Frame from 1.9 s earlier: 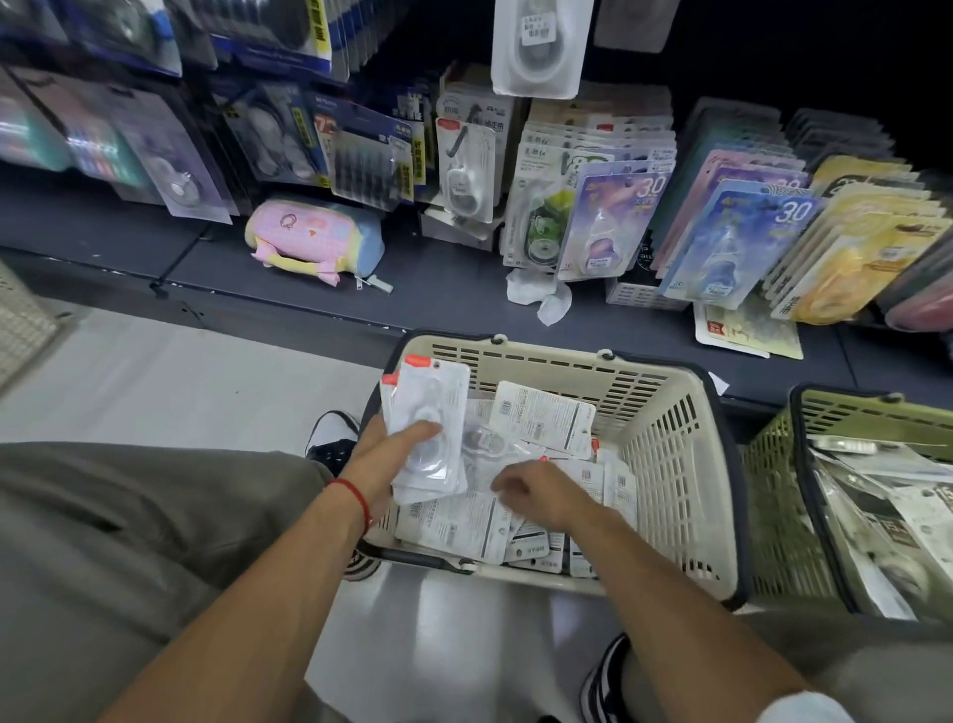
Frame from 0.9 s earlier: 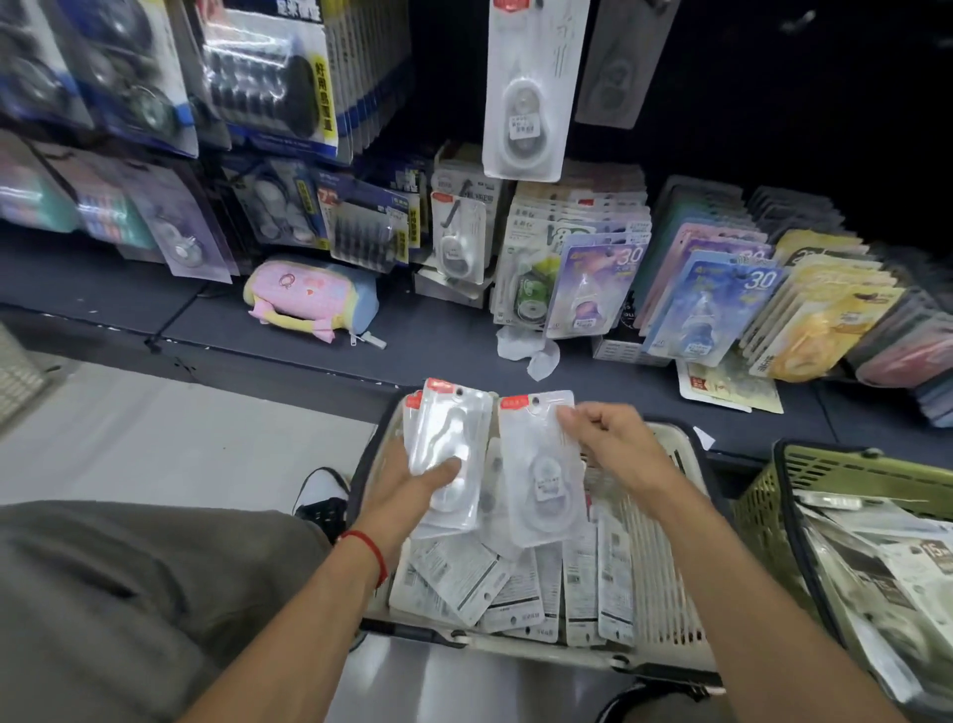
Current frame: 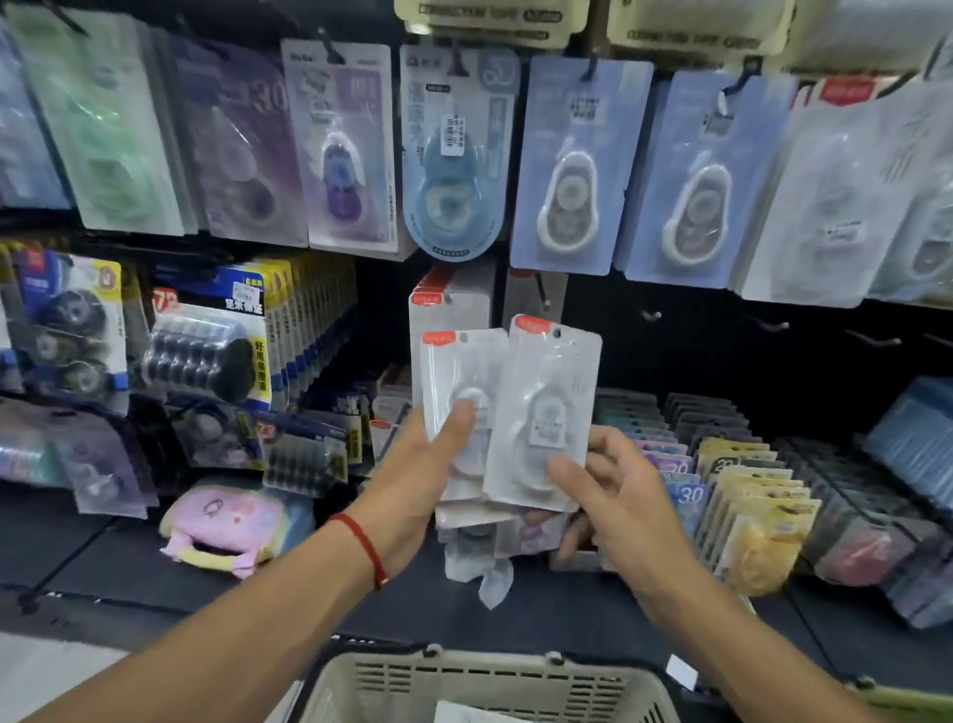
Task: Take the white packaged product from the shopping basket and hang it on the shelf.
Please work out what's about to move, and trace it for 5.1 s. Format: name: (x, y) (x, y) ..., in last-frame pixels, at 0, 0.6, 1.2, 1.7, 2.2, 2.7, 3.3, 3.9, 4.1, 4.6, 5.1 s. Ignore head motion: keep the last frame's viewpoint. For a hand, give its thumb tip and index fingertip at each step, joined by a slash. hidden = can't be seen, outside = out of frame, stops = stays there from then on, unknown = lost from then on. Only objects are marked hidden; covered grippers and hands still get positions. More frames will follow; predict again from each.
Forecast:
stack of white correction tape packs: (459, 414) (417, 385) (448, 433) (422, 409) (421, 401) (434, 414) (423, 405) (505, 405) (532, 384) (535, 378) (526, 341)
white correction tape pack: (542, 413) (549, 376) (541, 330) hidden hidden hidden hidden hidden hidden hidden hidden
white correction tape pack: hidden hidden (498, 419) (544, 375) (543, 379) (540, 302) hidden hidden hidden hidden hidden
white correction tape pack: hidden hidden hidden hidden hidden (526, 395) (546, 377) (544, 310) hidden hidden hidden
left hand: (466, 398)/(474, 393) (421, 377)/(405, 356) (487, 424)/(457, 401) (441, 410)/(406, 368) (441, 405)/(400, 364) (450, 435)/(424, 390) (434, 438)/(411, 383) (479, 455)/(466, 381) (489, 473)/(497, 396) (505, 465)/(505, 385) (455, 462)/(456, 385)
right hand: (552, 455)/(559, 441) (563, 398)/(571, 378) (512, 445)/(523, 425) (558, 395)/(574, 370) (563, 402)/(586, 385) (535, 420)/(551, 412) (570, 394)/(577, 377) (514, 445)/(528, 431) (544, 414)/(553, 397) (561, 397)/(566, 378) (520, 415)/(518, 360)

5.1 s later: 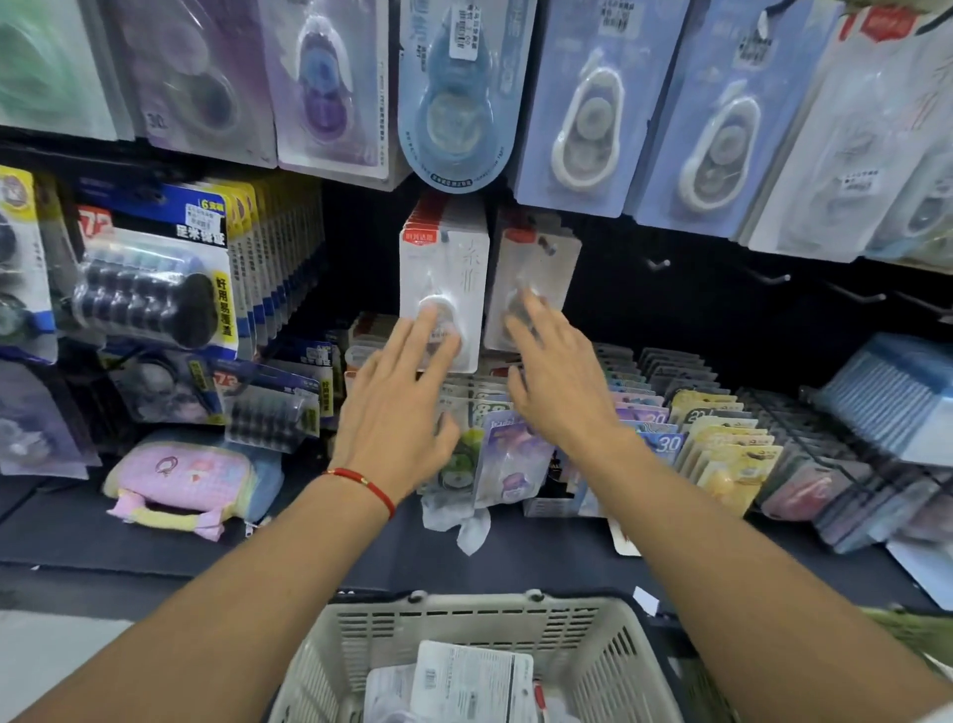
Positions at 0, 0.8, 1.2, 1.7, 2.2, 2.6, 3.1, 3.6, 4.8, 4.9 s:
stack of white correction tape packs: hidden hidden hidden (480, 709) outside outside outside outside outside outside
white correction tape pack: hidden hidden hidden hidden hidden hidden hidden (471, 695) outside outside
left hand: (449, 415)/(451, 333) (388, 601)/(434, 567) outside outside outside outside/(378, 722) outside/(426, 711) outside/(362, 721) outside/(441, 713) outside/(445, 699)
right hand: (513, 366)/(512, 309) (528, 583)/(514, 574) outside (530, 686)/(540, 676) outside outside outside (504, 689)/(529, 656) outside outside/(511, 715)

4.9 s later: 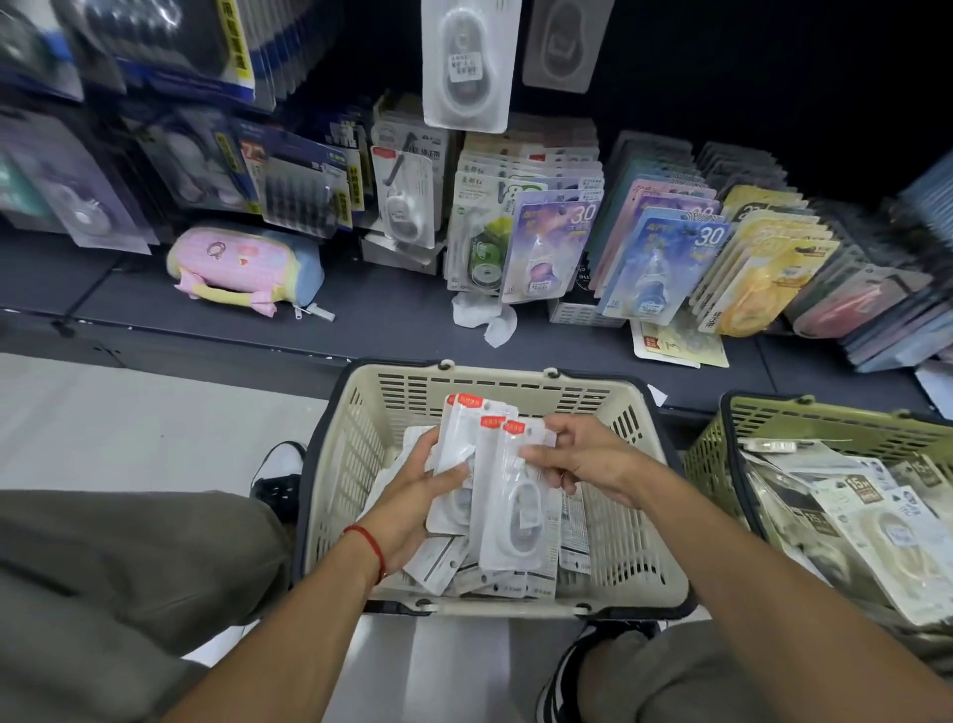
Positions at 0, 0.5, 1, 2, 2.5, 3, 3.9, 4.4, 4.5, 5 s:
stack of white correction tape packs: (462, 462) (452, 321) (458, 151) (434, 121) (453, 123) (436, 132) (446, 125) (522, 144) (551, 118) (587, 78)
white correction tape pack: (521, 496) (511, 307) (595, 61) outside hidden hidden hidden hidden hidden hidden
white correction tape pack: hidden hidden hidden (504, 69) (603, 13) outside hidden hidden hidden hidden
white correction tape pack: hidden hidden hidden hidden hidden (494, 32) outside outside outside hidden
left hand: (477, 467)/(467, 427) (499, 312)/(466, 270) (505, 115)/(443, 43) (505, 74)/(444, 27) (479, 79)/outside (511, 97)/(452, 28) (470, 113)/(424, 1) (511, 157)/(499, 67) (511, 158)/(504, 65) (539, 170)/(534, 60)
right hand: (520, 456)/(521, 446) (525, 272)/(543, 261) (579, 116)/(609, 60) (510, 146)/(523, 139) (596, 84)/(618, 60) (521, 152)/(523, 167) (624, 67)/(637, 65) (534, 149)/(539, 144) (561, 122)/(565, 118) (618, 50)/(611, 49)

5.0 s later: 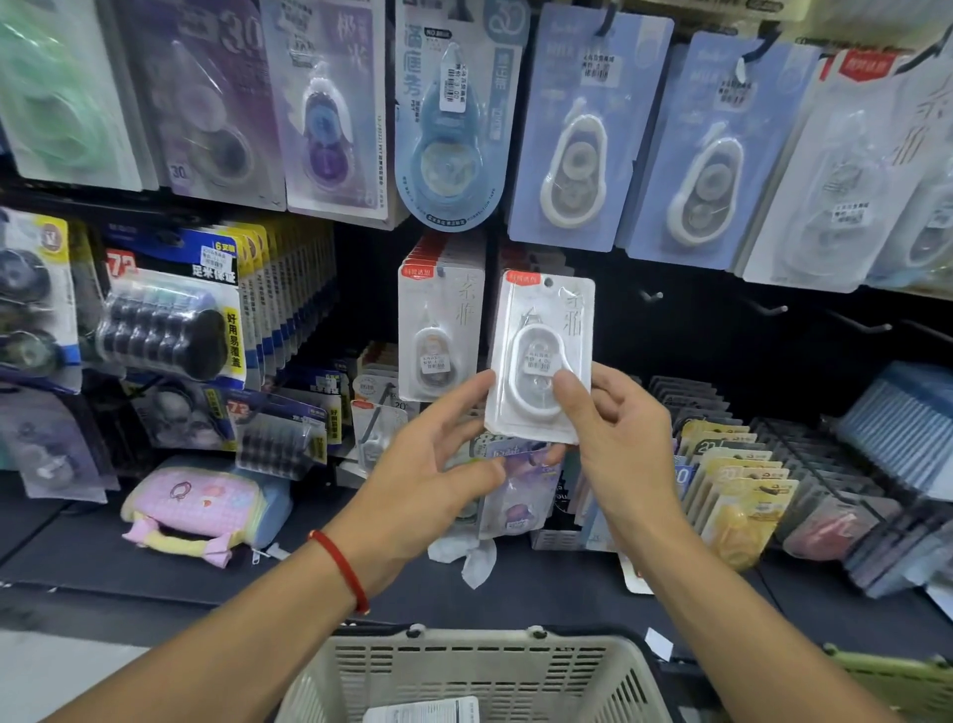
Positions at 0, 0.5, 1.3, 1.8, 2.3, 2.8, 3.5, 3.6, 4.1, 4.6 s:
stack of white correction tape packs: (541, 358) (525, 344) stops
left hand: (502, 475)/(492, 377) (435, 439)/(449, 363) (403, 486)/(432, 426) outside outside outside outside outside outside/(394, 721) outside
right hand: (562, 376)/(556, 364) (541, 416)/(544, 362) (551, 442)/(535, 403) outside outside outside outside outside (555, 712)/(553, 697) (477, 717)/(492, 700)

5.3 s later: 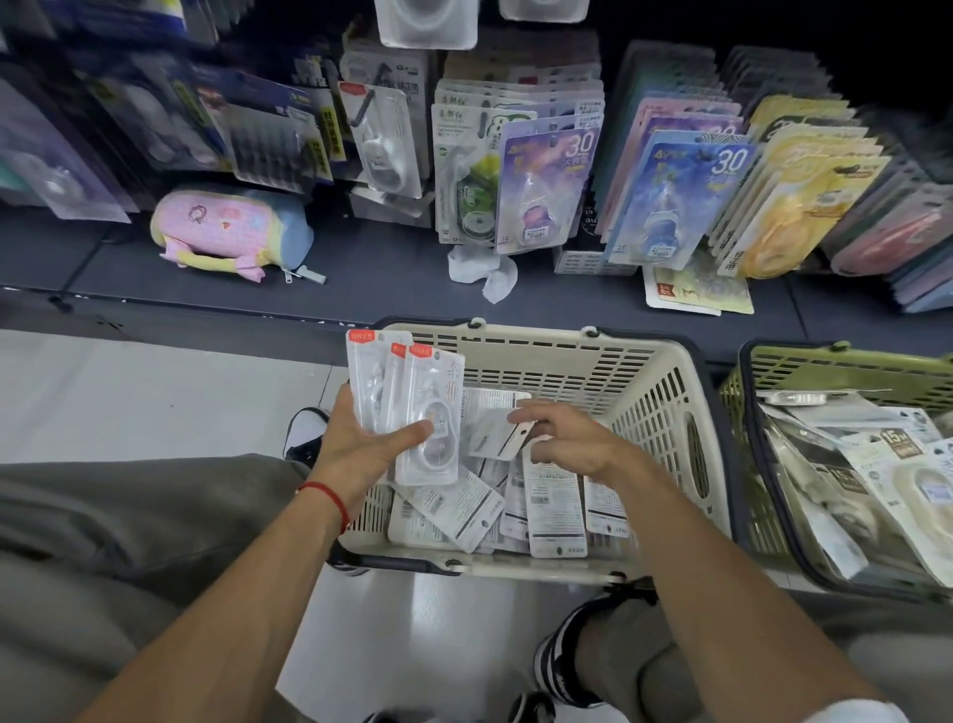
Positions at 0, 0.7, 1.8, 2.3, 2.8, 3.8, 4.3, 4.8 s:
stack of white correction tape packs: (399, 405) (413, 433) (415, 422) (462, 235) outside outside outside outside
white correction tape pack: (430, 414) (437, 450) (440, 434) (496, 242) outside (500, 9) outside outside
white correction tape pack: hidden (514, 486) (552, 384) (564, 246) outside outside hidden hidden
left hand: (431, 429)/(389, 382) (447, 464)/(407, 400) (451, 442)/(402, 391) (530, 259)/(473, 202) outside (501, 6)/outside outside outside
right hand: (534, 450)/(510, 426) (550, 553)/(508, 455) (601, 353)/(589, 383) (603, 163)/(605, 214) (608, 18)/outside (511, 15)/(522, 24) outside (534, 35)/(542, 26)

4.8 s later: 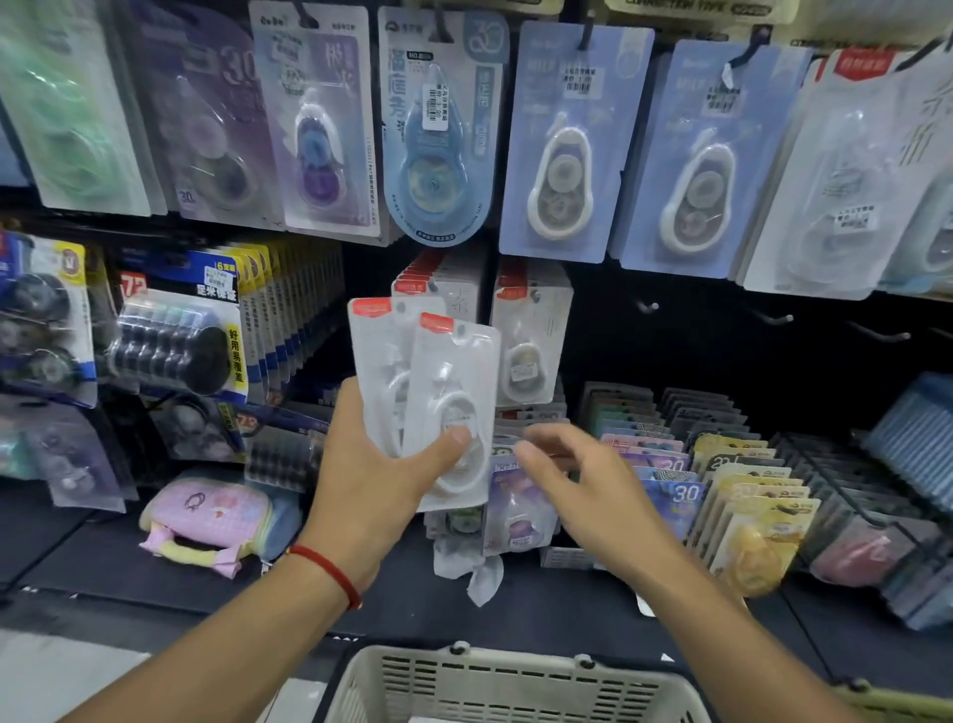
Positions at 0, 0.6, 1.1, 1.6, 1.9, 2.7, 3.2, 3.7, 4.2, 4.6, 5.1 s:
stack of white correction tape packs: (387, 380) (417, 400) (466, 401) (534, 373) (527, 372) (522, 353) (522, 353) hidden hidden hidden hidden
white correction tape pack: (450, 413) (542, 374) (541, 342) hidden hidden hidden hidden hidden hidden hidden hidden
beige shopping basket: (515, 689) (515, 689) (515, 689) (515, 689) (515, 689) (515, 689) outside outside outside outside outside
left hand: (468, 433)/(410, 373) (440, 441)/(419, 388) (475, 453)/(440, 389) (490, 474)/(480, 384) (493, 466)/(487, 386) (440, 621)/(465, 562) outside/(319, 693) outside/(342, 717) outside outside outside
right hand: (514, 444)/(520, 425) (552, 410)/(561, 390) (510, 445)/(508, 430) (551, 407)/(550, 395) (544, 407)/(551, 394) (631, 627)/(611, 581) outside outside outside outside outside

